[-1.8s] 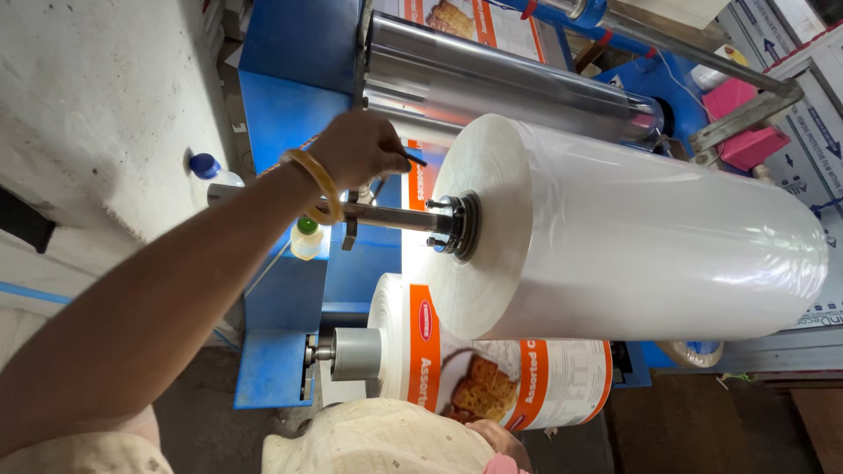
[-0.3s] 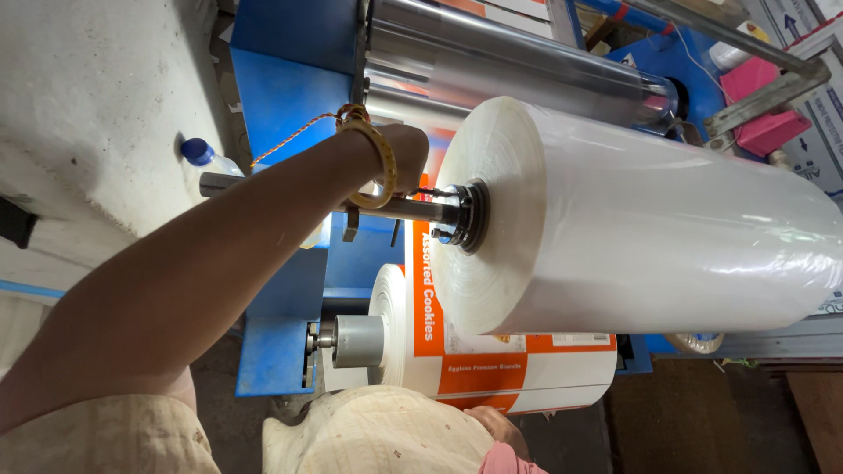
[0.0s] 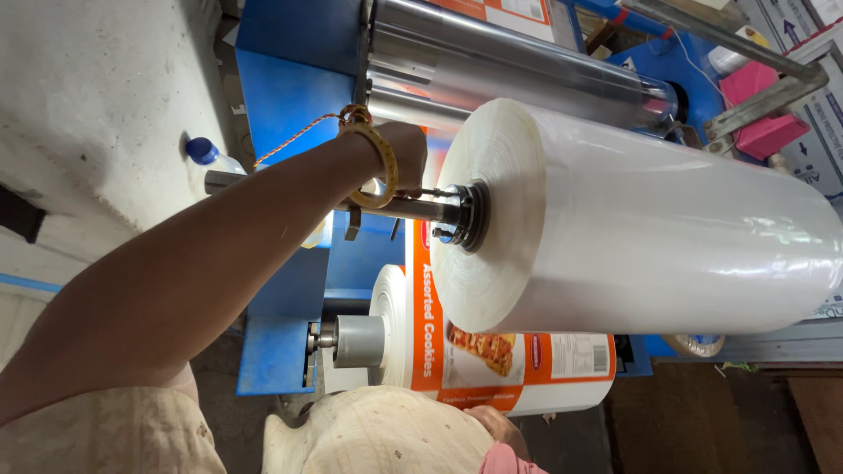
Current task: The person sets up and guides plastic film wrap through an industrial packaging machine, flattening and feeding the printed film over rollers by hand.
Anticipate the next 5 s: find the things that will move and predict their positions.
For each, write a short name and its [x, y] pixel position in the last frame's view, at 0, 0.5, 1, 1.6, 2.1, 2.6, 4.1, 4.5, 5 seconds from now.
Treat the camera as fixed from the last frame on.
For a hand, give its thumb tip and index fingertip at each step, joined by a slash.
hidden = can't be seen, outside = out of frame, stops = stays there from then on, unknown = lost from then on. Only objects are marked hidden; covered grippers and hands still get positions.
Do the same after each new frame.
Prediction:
black hex key: [412, 192] [427, 185] [423, 133] [442, 166] [429, 156] [415, 146] [412, 173] stops
large roll of clear plastic film: [635, 226] [635, 226] [637, 228] [621, 240] [649, 207] [648, 225] [642, 213] [637, 209] [631, 209]
left hand: [408, 188]/[393, 188] [407, 187]/[414, 186] [434, 212]/[412, 192] [434, 193]/[435, 182] [425, 192]/[429, 198] [416, 142]/[412, 145] [409, 138]/[399, 147] [402, 141]/[390, 144] [411, 142]/[399, 144]
right hand: [458, 429]/[455, 405] [465, 428]/[460, 404] [570, 189]/[553, 146] [482, 165]/[478, 162] [448, 226]/[460, 225] [549, 225]/[570, 186] [568, 227]/[576, 202] [571, 229]/[581, 203] [591, 225]/[601, 202]

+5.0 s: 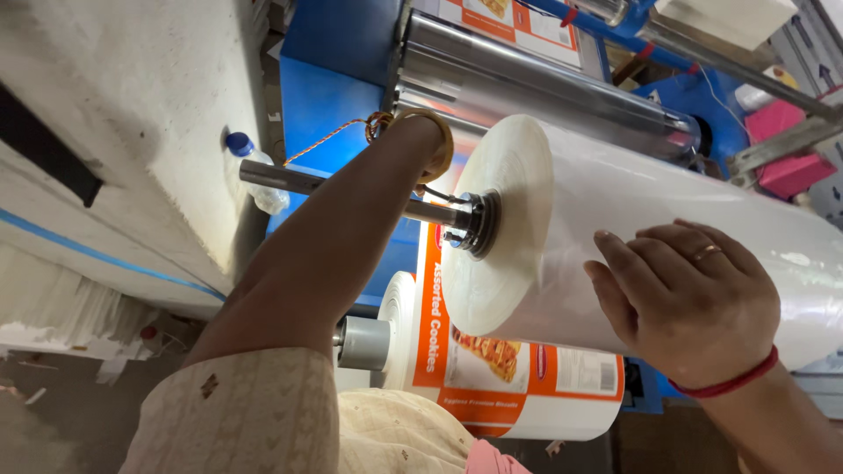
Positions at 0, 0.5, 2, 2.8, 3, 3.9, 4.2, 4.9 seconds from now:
black hex key: [427, 190] [441, 193] [448, 192] [344, 165] [285, 237] hidden hidden hidden
large roll of clear plastic film: [639, 248] [633, 243] [659, 249] stops
roll of orange printed cookie packaging: [501, 371] [501, 371] [501, 371] [501, 371] [508, 380] [492, 382] [490, 370] [508, 355]
left hand: [429, 163]/[417, 163] [437, 173]/[427, 172] [445, 222]/[444, 212] [324, 175]/[319, 166] [276, 228]/[274, 222] [380, 341]/[377, 319] [416, 345]/[410, 318] [446, 376]/[443, 342]
right hand: [595, 258]/[606, 237] [597, 258]/[607, 237] [576, 317]/[578, 296] [567, 401]/[567, 387] [507, 418]/[509, 408] [489, 414]/[495, 387] [497, 359]/[503, 331] [495, 355]/[495, 321]

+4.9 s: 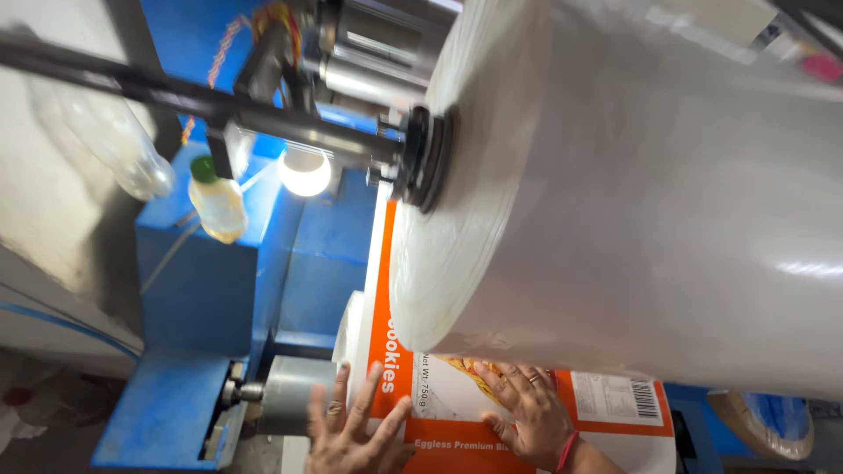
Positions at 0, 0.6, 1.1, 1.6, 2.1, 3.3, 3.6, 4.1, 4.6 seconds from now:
roll of orange printed cookie packaging: [501, 415] [489, 406] [478, 403] [472, 400] [462, 394] [478, 393] [477, 393] [482, 409] [477, 401]
left hand: [417, 450]/[410, 400] [388, 444]/[380, 392] outside/[374, 453] outside/[406, 447] [459, 400]/[451, 349] outside outside outside outside/[407, 473]
right hand: [486, 416]/[484, 368] outside/[454, 434] [550, 416]/[575, 377] outside/[558, 444] outside [414, 473]/[409, 433] [507, 383]/[518, 343] [532, 426]/[559, 390] outside/[527, 440]

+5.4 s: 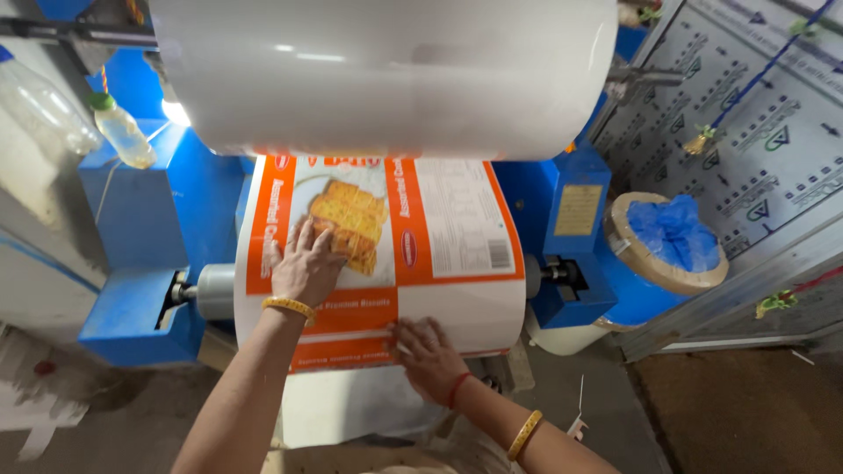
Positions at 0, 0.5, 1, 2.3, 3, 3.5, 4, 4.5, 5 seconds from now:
roll of orange printed cookie packaging: [382, 276] [382, 273] [383, 275] [382, 279] [377, 272] [366, 287] [374, 290] [370, 286] [382, 284]
left hand: [348, 261]/[344, 241] [347, 315]/[327, 267] [334, 372]/[322, 322] [325, 294]/[308, 253] [343, 330]/[331, 289] [368, 288]/[367, 245] [395, 319]/[413, 276] [392, 270]/[382, 234] [357, 273]/[342, 233]
right hand: [406, 370]/[385, 338] [409, 279]/[409, 243] [427, 268]/[438, 230] [447, 328]/[454, 287] [499, 407]/[513, 372] outside/[505, 470] [487, 414]/[493, 416] [548, 405]/[553, 405] [426, 308]/[432, 273]

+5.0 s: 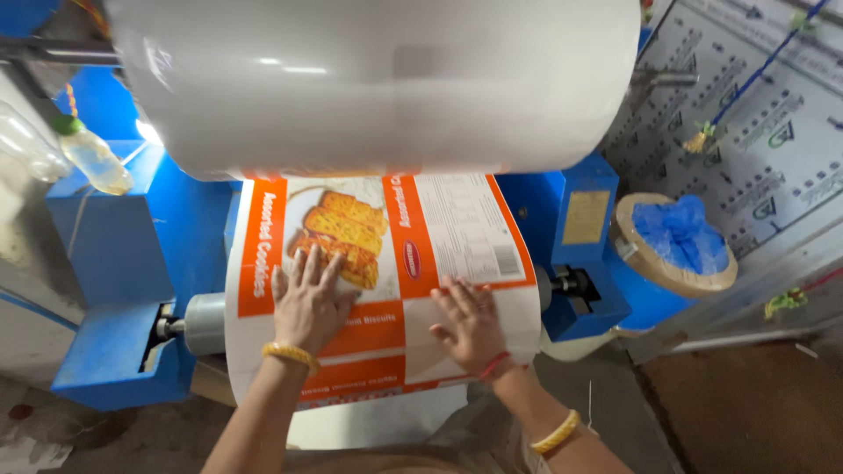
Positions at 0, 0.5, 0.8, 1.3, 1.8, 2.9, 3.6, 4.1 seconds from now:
left hand: [357, 293]/[340, 251] [353, 329]/[335, 286] [342, 341]/[318, 299] [338, 379]/[323, 327] [341, 370]/[324, 324] [423, 310]/[397, 265] [307, 267]/[273, 239] [289, 323]/[249, 288]
right hand: [432, 326]/[437, 289] [409, 278]/[414, 241] [405, 269]/[412, 238] [392, 249]/[398, 220] [393, 289]/[398, 250] [432, 346]/[450, 298] [442, 353]/[455, 307] [412, 269]/[433, 233]

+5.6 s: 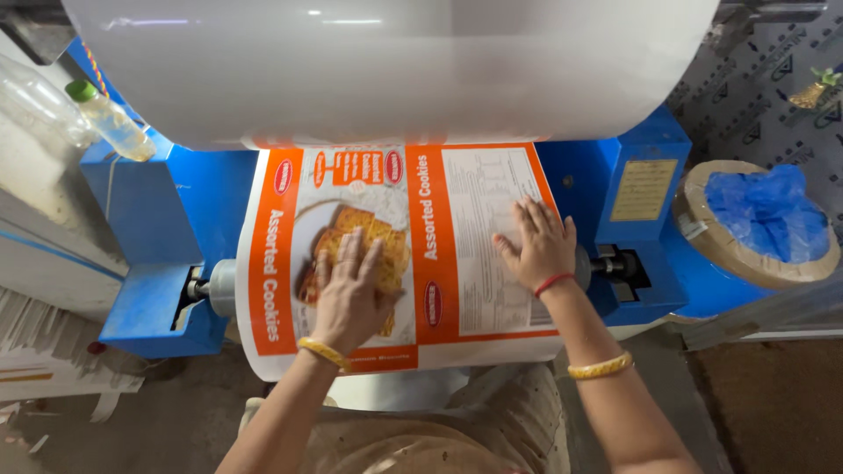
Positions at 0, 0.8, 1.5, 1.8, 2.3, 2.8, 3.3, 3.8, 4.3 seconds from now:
left hand: [400, 293]/[379, 238] [380, 223]/[357, 190] [304, 258]/[265, 223] [300, 270]/[254, 233] [315, 262]/[271, 223] [430, 271]/[413, 220] [353, 269]/[329, 228] [335, 316]/[316, 282] [365, 326]/[347, 290]
right hand: [497, 236]/[518, 203] [507, 339]/[529, 306] [474, 293]/[493, 246] [456, 273]/[475, 226] [486, 257]/[510, 214] [483, 296]/[504, 253] [482, 307]/[499, 266] [468, 315]/[482, 272] [458, 323]/[470, 280]

